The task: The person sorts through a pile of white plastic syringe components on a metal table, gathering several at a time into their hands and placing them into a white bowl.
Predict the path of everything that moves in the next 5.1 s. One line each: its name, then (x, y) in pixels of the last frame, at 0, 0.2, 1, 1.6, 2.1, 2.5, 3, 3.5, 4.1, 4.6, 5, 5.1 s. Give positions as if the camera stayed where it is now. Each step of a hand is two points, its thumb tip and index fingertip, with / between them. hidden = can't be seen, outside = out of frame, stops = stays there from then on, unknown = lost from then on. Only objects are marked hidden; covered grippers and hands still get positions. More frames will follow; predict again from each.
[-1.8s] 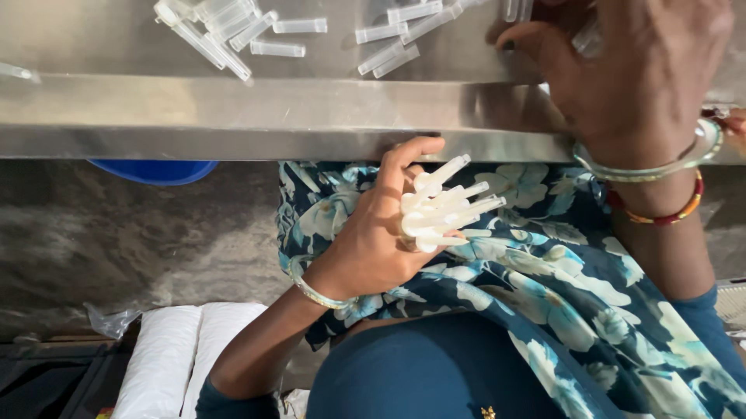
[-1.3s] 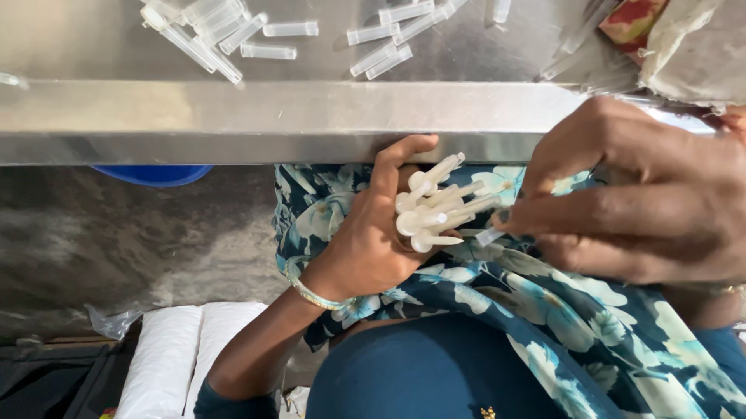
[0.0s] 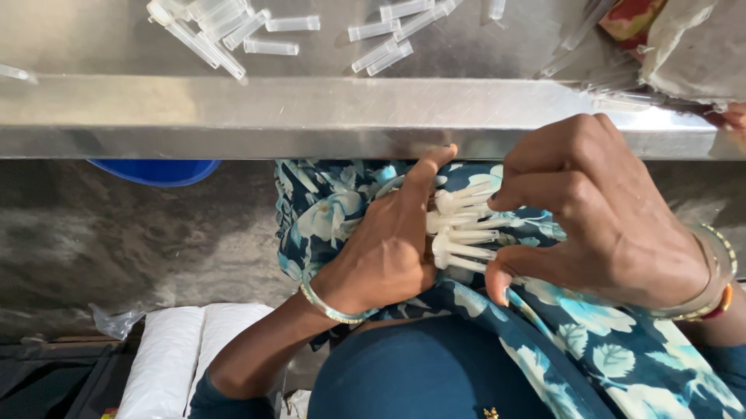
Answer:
bunch of white plastic nozzle parts: (460, 227) (457, 222) (287, 146) hidden hidden hidden hidden hidden hidden hidden hidden hidden
bunch of white plastic nozzle parts: hidden hidden hidden hidden hidden hidden hidden hidden outside (434, 51) (258, 33) (240, 29)
left hand: (439, 241)/(443, 145) (447, 237)/(445, 141) (305, 130)/(264, 34) outside outside outside (388, 46)/outside outside outside (497, 82)/(472, 30) (331, 30)/(295, 4) (316, 16)/outside
right hand: (497, 289)/(508, 185) (490, 275)/(495, 181) (506, 116)/(541, 58) (500, 101)/(520, 62) (506, 98)/(527, 58) (511, 82)/(528, 38) (548, 37)/outside (566, 25)/outside (533, 105)/(547, 71) (469, 105)/(492, 49) outside outside

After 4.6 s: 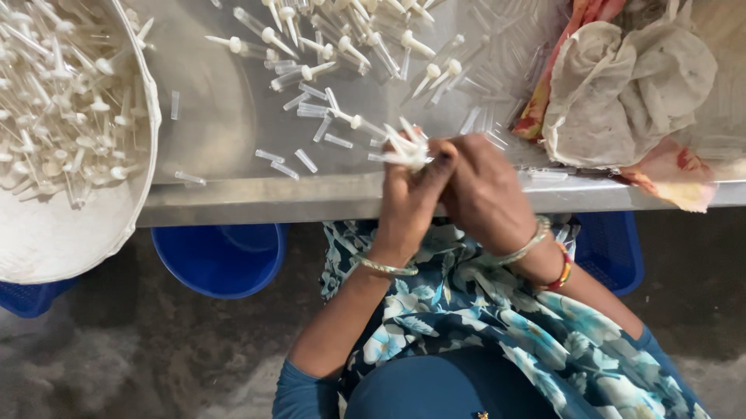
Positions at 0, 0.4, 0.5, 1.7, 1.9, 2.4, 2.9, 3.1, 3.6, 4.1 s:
bunch of white plastic nozzle parts: (406, 148) (308, 148) (298, 147) (342, 92) (319, 92) (224, 100) (248, 38) (278, 55) (404, 127) (415, 144)
left hand: (442, 158)/(428, 137) (348, 142)/(329, 133) (340, 137)/(317, 130) (342, 105)/(330, 66) (344, 107)/(318, 77) (272, 102)/(221, 84) (269, 45)/(212, 23) (290, 67)/(248, 44) (436, 152)/(405, 113) (445, 170)/(412, 129)
right hand: (435, 178)/(439, 144) (483, 78)/(468, 52) (500, 83)/(485, 67) (470, 86)/(458, 66) (422, 71)/(428, 44) (403, 73)/(401, 50) (369, 86)/(367, 54) (398, 89)/(395, 62) (434, 149)/(434, 108) (456, 204)/(467, 118)

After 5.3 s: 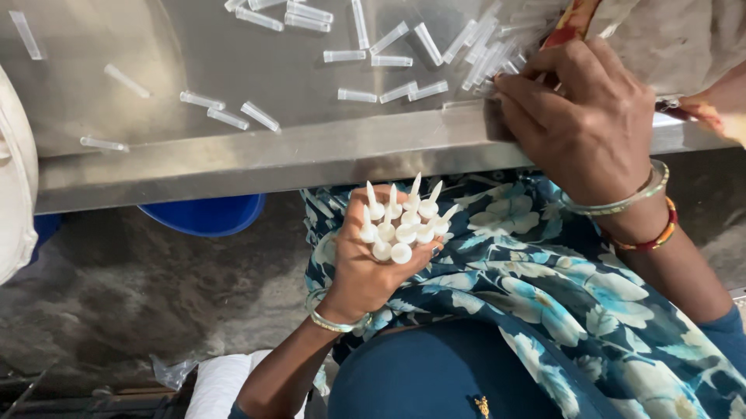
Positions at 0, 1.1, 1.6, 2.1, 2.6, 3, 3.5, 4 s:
bunch of white plastic nozzle parts: (402, 221) (413, 230) (410, 226) (415, 232) (413, 225) (416, 231) (428, 241) (424, 236)
clear plastic cap: hidden hidden (492, 87) (492, 87) (480, 87) (462, 200) hidden hidden
left hand: (433, 249)/(403, 203) (438, 251)/(415, 204) (434, 249)/(409, 202) (438, 255)/(417, 202) (436, 245)/(411, 198) (440, 254)/(416, 204) (443, 261)/(426, 213) (441, 259)/(422, 207)
right hand: (506, 97)/(507, 85) (483, 222)/(495, 193) (498, 151)/(479, 131) (463, 241)/(466, 220) (494, 96)/(504, 81) (500, 204)/(495, 180) (490, 219)/(480, 204) (513, 166)/(503, 145)

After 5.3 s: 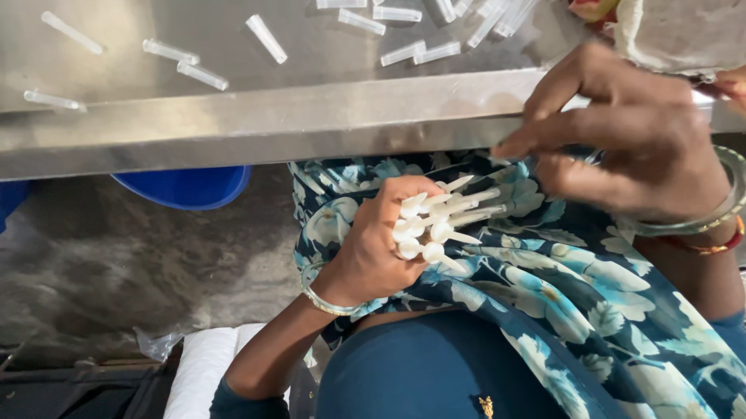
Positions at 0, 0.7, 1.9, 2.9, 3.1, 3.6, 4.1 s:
clear plastic cap: (504, 170) (463, 191) hidden hidden hidden hidden hidden
left hand: (446, 242)/(431, 191) (447, 247)/(431, 185) (448, 244)/(431, 179) (449, 235)/(441, 175) (446, 242)/(441, 179) (444, 234)/(429, 169) (448, 242)/(438, 147)
right hand: (537, 136)/(524, 125) (484, 192)/(498, 169) (480, 221)/(457, 199) (472, 229)/(445, 207) (461, 222)/(436, 201) (455, 90)/(439, 80) (454, 240)/(444, 219)

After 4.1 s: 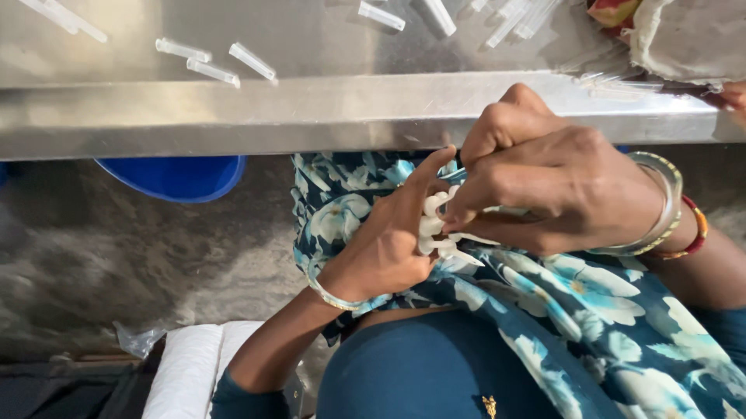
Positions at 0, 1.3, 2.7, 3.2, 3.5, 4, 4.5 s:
bunch of white plastic nozzle parts: (441, 227) (429, 211) (418, 194) (427, 194) (425, 189) (428, 189) (439, 196)
left hand: (451, 242)/(446, 147) (443, 233)/(423, 139) (437, 228)/(416, 141) (444, 224)/(418, 141) (444, 221)/(413, 136) (451, 219)/(415, 135) (447, 217)/(423, 138)
right hand: (463, 240)/(456, 219) (483, 200)/(473, 183) (510, 232)/(508, 212) (474, 218)/(488, 208) (519, 90)/(508, 72) (505, 226)/(496, 204) (488, 240)/(485, 221)

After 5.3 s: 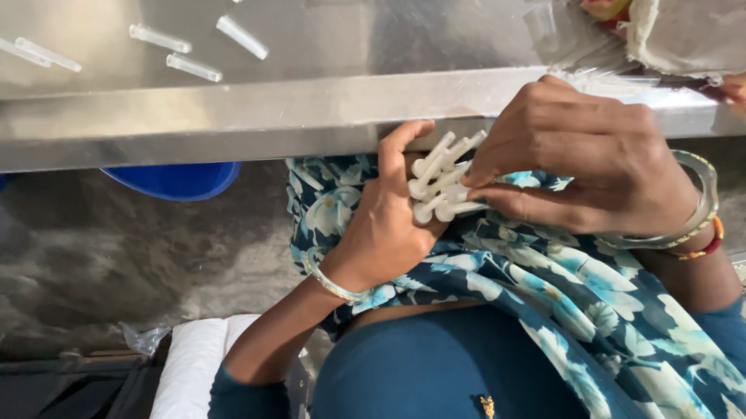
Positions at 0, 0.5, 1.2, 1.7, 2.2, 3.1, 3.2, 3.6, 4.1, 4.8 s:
bunch of white plastic nozzle parts: (441, 184) (441, 187) (431, 191) (436, 166) outside hidden hidden hidden hidden hidden
left hand: (454, 208)/(424, 122) (440, 212)/(424, 117) (452, 228)/(430, 125) (461, 227)/(457, 152) (114, 61)/outside unknown
right hand: (492, 204)/(484, 175) (461, 237)/(454, 205) (501, 201)/(477, 114) (405, 262)/(377, 202) (600, 175)/(616, 54) (515, 80)/(506, 37) (501, 82)/(501, 42) (504, 80)/(499, 38) (514, 58)/(515, 8) outside

